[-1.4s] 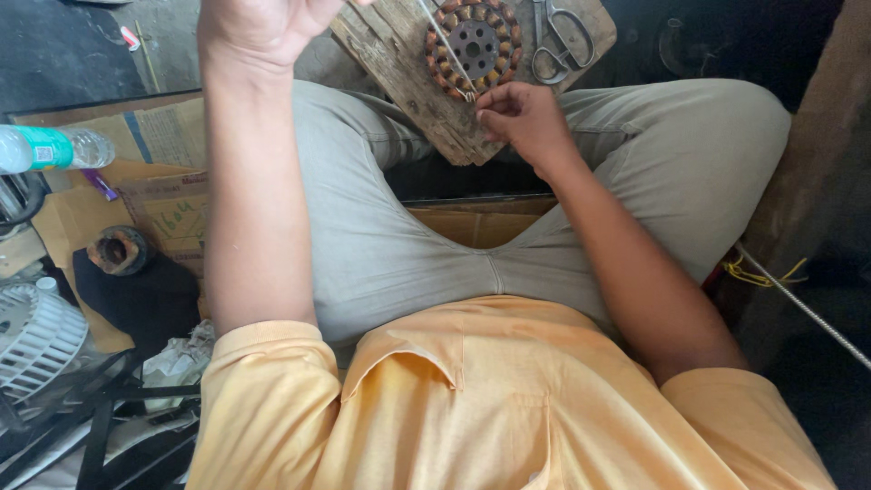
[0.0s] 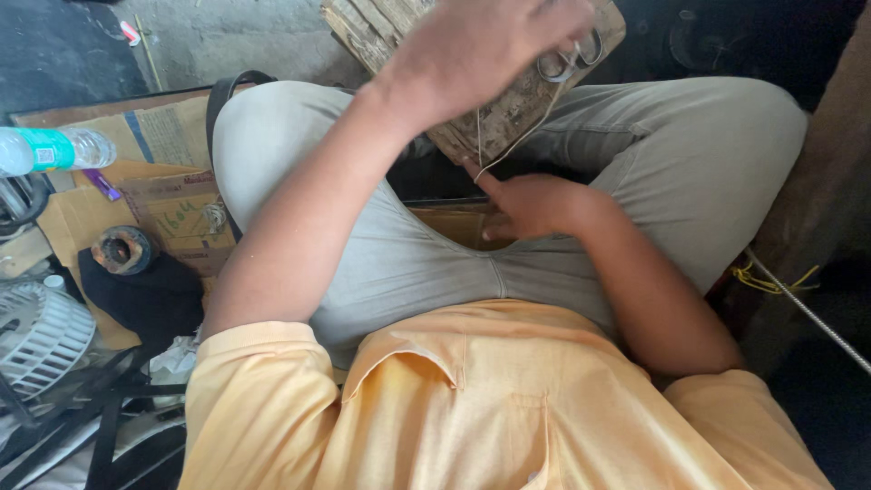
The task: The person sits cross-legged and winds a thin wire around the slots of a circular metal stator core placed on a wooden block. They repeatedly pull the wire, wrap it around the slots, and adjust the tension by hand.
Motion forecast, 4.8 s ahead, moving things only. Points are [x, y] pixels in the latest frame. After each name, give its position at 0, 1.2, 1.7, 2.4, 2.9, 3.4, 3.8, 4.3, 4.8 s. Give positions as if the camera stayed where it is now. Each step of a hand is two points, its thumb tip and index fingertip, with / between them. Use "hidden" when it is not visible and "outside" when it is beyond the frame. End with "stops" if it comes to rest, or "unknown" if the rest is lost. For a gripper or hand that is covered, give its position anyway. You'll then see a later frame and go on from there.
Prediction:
thin white wire: [510, 147] hidden [499, 136] [509, 120] [506, 94] [512, 117] [519, 104] [492, 112] [486, 105]
right hand: [487, 232]/[474, 160] [510, 155]/[529, 106] [523, 192]/[526, 179] [541, 164]/[550, 162] [507, 112]/[513, 111] [542, 134]/[554, 84] [512, 115]/[506, 62] [508, 92]/[516, 28] [532, 69]/[531, 62]

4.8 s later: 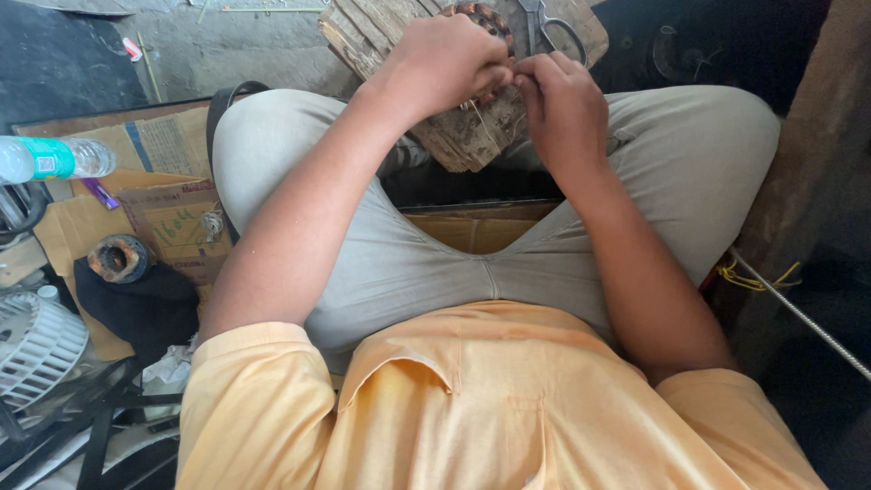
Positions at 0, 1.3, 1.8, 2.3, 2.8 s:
left hand: [500, 82]/[488, 73] [504, 38]/[483, 36] [487, 50]/[474, 42] [445, 81]/[450, 82] [466, 93]/[470, 88]
right hand: [519, 76]/[518, 69] [509, 62]/[515, 55] [502, 74]/[505, 63] [499, 92]/[492, 66] [490, 96]/[491, 90]

